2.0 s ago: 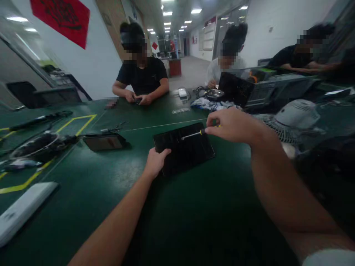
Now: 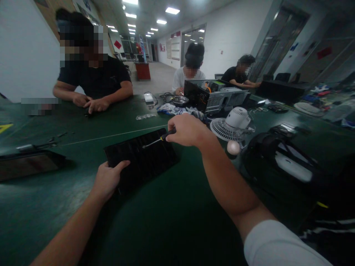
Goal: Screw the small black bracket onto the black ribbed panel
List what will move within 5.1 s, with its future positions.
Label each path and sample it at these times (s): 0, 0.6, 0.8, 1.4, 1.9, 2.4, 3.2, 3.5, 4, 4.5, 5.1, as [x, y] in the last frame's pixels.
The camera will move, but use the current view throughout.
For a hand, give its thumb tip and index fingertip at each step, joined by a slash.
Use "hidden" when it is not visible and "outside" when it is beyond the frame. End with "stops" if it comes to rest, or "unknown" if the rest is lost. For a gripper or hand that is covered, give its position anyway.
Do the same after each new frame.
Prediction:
right hand: [167, 138]/[170, 136] [171, 145]/[170, 138] [173, 141]/[174, 136] [169, 139]/[168, 134] [169, 139]/[167, 135] [169, 139]/[168, 135] [172, 137]/[174, 134] [168, 139]/[171, 136] [168, 139]/[172, 137] [167, 138]/[173, 137] [168, 131]/[173, 130]

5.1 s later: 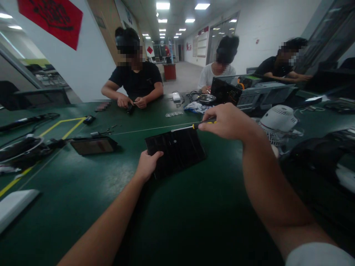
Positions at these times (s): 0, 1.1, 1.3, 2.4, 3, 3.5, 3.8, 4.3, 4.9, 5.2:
yellow and black screwdriver: [196, 126] [195, 135] [195, 133] [196, 135] [194, 134] [192, 134] [192, 135] [192, 134] [193, 135] [196, 132]
right hand: [200, 126]/[203, 125] [196, 133]/[201, 132] [197, 133]/[203, 132] [199, 134]/[209, 138] [197, 133]/[199, 131] [195, 133]/[195, 133] [195, 134]/[195, 133] [196, 137]/[195, 133] [194, 131]/[200, 134] [204, 133]/[201, 129]

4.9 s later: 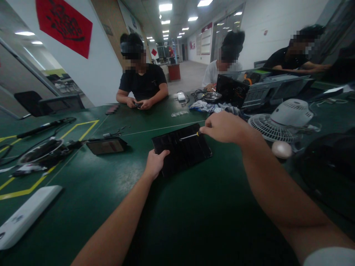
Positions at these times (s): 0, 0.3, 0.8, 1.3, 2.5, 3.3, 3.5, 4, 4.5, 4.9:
yellow and black screwdriver: [200, 133] [203, 130] [201, 130] [198, 128] [201, 125] [201, 126] [201, 127] [199, 128] [201, 130] [201, 135]
right hand: [201, 129]/[207, 132] [211, 130]/[208, 127] [207, 130]/[204, 127] [205, 129]/[200, 125] [208, 129]/[209, 125] unknown

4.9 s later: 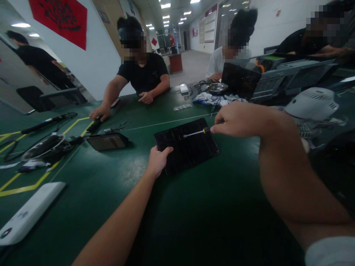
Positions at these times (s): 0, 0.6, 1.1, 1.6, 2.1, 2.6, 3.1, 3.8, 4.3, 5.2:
yellow and black screwdriver: [206, 130] [206, 127] [207, 120] [208, 120] [204, 121] [203, 121] [202, 123] [206, 127] [209, 120] [204, 125]
right hand: [211, 128]/[218, 130] [211, 129]/[211, 125] [210, 119]/[213, 117] [215, 121]/[208, 116] [210, 120]/[203, 116] [208, 121]/[204, 117] [207, 121]/[205, 117] [208, 117]/[216, 121] [217, 122]/[216, 117] [212, 125]/[210, 121]

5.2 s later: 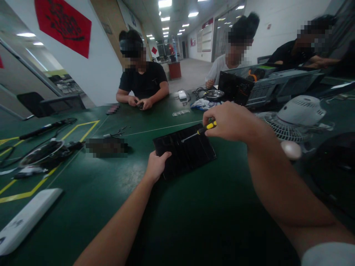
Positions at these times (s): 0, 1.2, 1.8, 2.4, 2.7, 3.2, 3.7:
yellow and black screwdriver: [201, 131] hidden [209, 123] [201, 126] [200, 127] [200, 129] [204, 132]

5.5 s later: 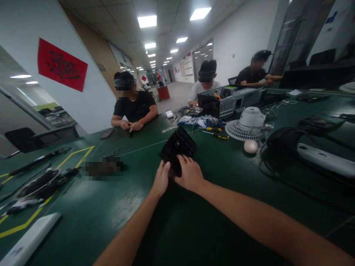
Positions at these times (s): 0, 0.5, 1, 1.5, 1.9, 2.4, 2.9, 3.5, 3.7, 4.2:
black ribbed panel: [178, 150] [185, 136] [192, 138] [198, 139] [188, 136] [158, 144] [163, 155] [168, 168] stops
left hand: [168, 161]/[169, 159] [170, 165]/[169, 164] [169, 166]/[169, 167] [170, 167]/[170, 168] [169, 165]/[167, 163] [176, 161]/[171, 157] unknown
right hand: [173, 176]/[176, 157] [189, 151]/[187, 142] unknown

